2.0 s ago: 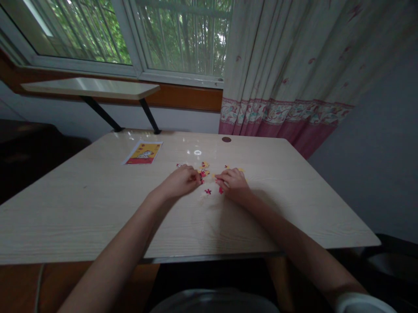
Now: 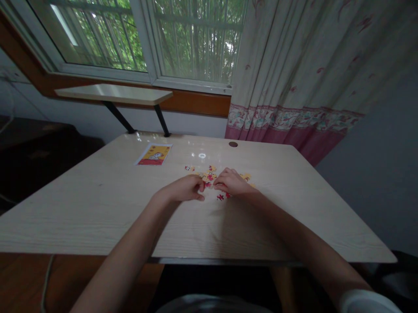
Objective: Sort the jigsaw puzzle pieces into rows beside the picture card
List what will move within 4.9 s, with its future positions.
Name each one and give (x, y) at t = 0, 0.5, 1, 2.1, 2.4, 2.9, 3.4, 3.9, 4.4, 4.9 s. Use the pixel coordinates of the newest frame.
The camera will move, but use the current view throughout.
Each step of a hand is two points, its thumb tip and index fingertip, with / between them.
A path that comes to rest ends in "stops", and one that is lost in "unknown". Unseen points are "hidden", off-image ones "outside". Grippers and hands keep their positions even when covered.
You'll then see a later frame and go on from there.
left hand: (203, 200)/(201, 194) (202, 194)/(203, 195) (198, 194)/(198, 195) (198, 187)/(196, 192) (204, 183)/(202, 186) (236, 192)/(233, 184) (234, 185)/(232, 186) (195, 183)/(193, 190) (193, 175)/(194, 171) (206, 174)/(210, 170)
right hand: (215, 188)/(214, 186) (217, 182)/(216, 183) (203, 174)/(201, 169) (247, 174)/(246, 175) (241, 189)/(240, 186) (242, 189)/(241, 186) (245, 190)/(246, 190) (236, 180)/(233, 180) (220, 173)/(217, 174) (220, 170)/(214, 166)

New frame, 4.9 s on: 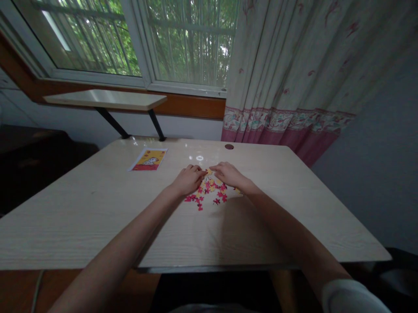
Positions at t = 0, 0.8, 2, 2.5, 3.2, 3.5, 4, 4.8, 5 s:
red and yellow jigsaw puzzle pieces: (210, 188) (208, 191) (211, 191) (210, 193) (210, 192) (208, 194) (190, 190) (136, 187) (143, 199)
left hand: (202, 177)/(207, 174) (204, 172)/(204, 173) (201, 187)/(204, 179) (207, 211)/(199, 182) (210, 206)/(196, 180) (209, 206)/(201, 181) (186, 199)/(182, 182) (128, 191)/(132, 183) (139, 188)/(142, 183)
right hand: (216, 174)/(210, 170) (210, 174)/(210, 171) (230, 176)/(228, 170) (210, 185)/(211, 171) (227, 180)/(235, 170) (212, 203)/(212, 179) (188, 204)/(188, 179) (123, 192)/(139, 178) (134, 177)/(145, 169)

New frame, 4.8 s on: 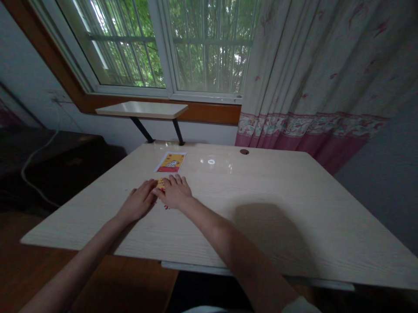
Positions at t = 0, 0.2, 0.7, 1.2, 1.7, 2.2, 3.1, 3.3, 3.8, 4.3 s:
red and yellow jigsaw puzzle pieces: (161, 187) (166, 198) (162, 193) stops
left hand: (155, 190)/(158, 183) (164, 187)/(166, 183) (201, 189)/(200, 181) (239, 190)/(232, 177) unknown
right hand: (153, 190)/(164, 178) (161, 177)/(169, 170) (221, 183)/(217, 173) (253, 191)/(255, 177) stops

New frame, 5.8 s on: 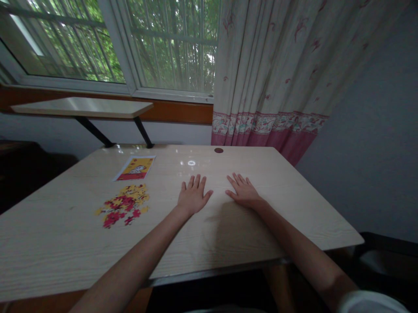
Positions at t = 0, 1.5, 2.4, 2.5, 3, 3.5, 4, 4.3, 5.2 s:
red and yellow jigsaw puzzle pieces: (124, 205) (124, 205) (124, 205) (124, 205) (128, 205) (130, 206) (135, 203) (136, 205) (190, 202)

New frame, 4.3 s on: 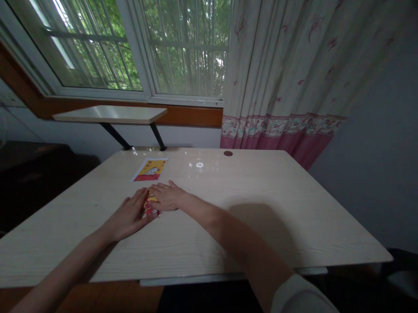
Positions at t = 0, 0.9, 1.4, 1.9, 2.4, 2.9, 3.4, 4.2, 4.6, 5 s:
red and yellow jigsaw puzzle pieces: (151, 204) (200, 204) (230, 200) (231, 202) (231, 201) (228, 201) (224, 202) stops
yellow and red picture card: (151, 170) (151, 170) (151, 170) (151, 170) (151, 170) (151, 170) (150, 170) (195, 173) (200, 173) (203, 173)
left hand: (155, 214)/(151, 190) (204, 211)/(199, 190) (233, 211)/(229, 189) (233, 211)/(232, 190) (235, 213)/(231, 189) (225, 197)/(222, 184) (173, 175)/(163, 178) (212, 190)/(208, 183) (212, 192)/(205, 187) (213, 192)/(208, 187)
right hand: (147, 204)/(148, 191) (197, 203)/(197, 187) (227, 203)/(226, 187) (231, 204)/(228, 189) stops

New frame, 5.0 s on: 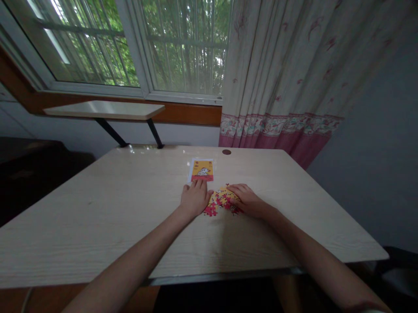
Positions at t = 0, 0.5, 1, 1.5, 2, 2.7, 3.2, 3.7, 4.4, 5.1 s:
left hand: (212, 190)/(207, 185) (212, 190)/(207, 185) (212, 191)/(206, 186) (204, 198)/(206, 186) (210, 211)/(210, 197) (209, 198)/(209, 189) (202, 188)/(198, 188) (205, 189)/(203, 185) (216, 197)/(220, 193) (221, 197)/(221, 199)
right hand: (230, 200)/(226, 189) (230, 200)/(226, 188) (230, 200)/(226, 189) (232, 211)/(228, 186) (225, 215)/(223, 187) (224, 220)/(218, 193) (226, 200)/(222, 188) (227, 199)/(222, 191) (226, 201)/(223, 194) (226, 194)/(225, 195)

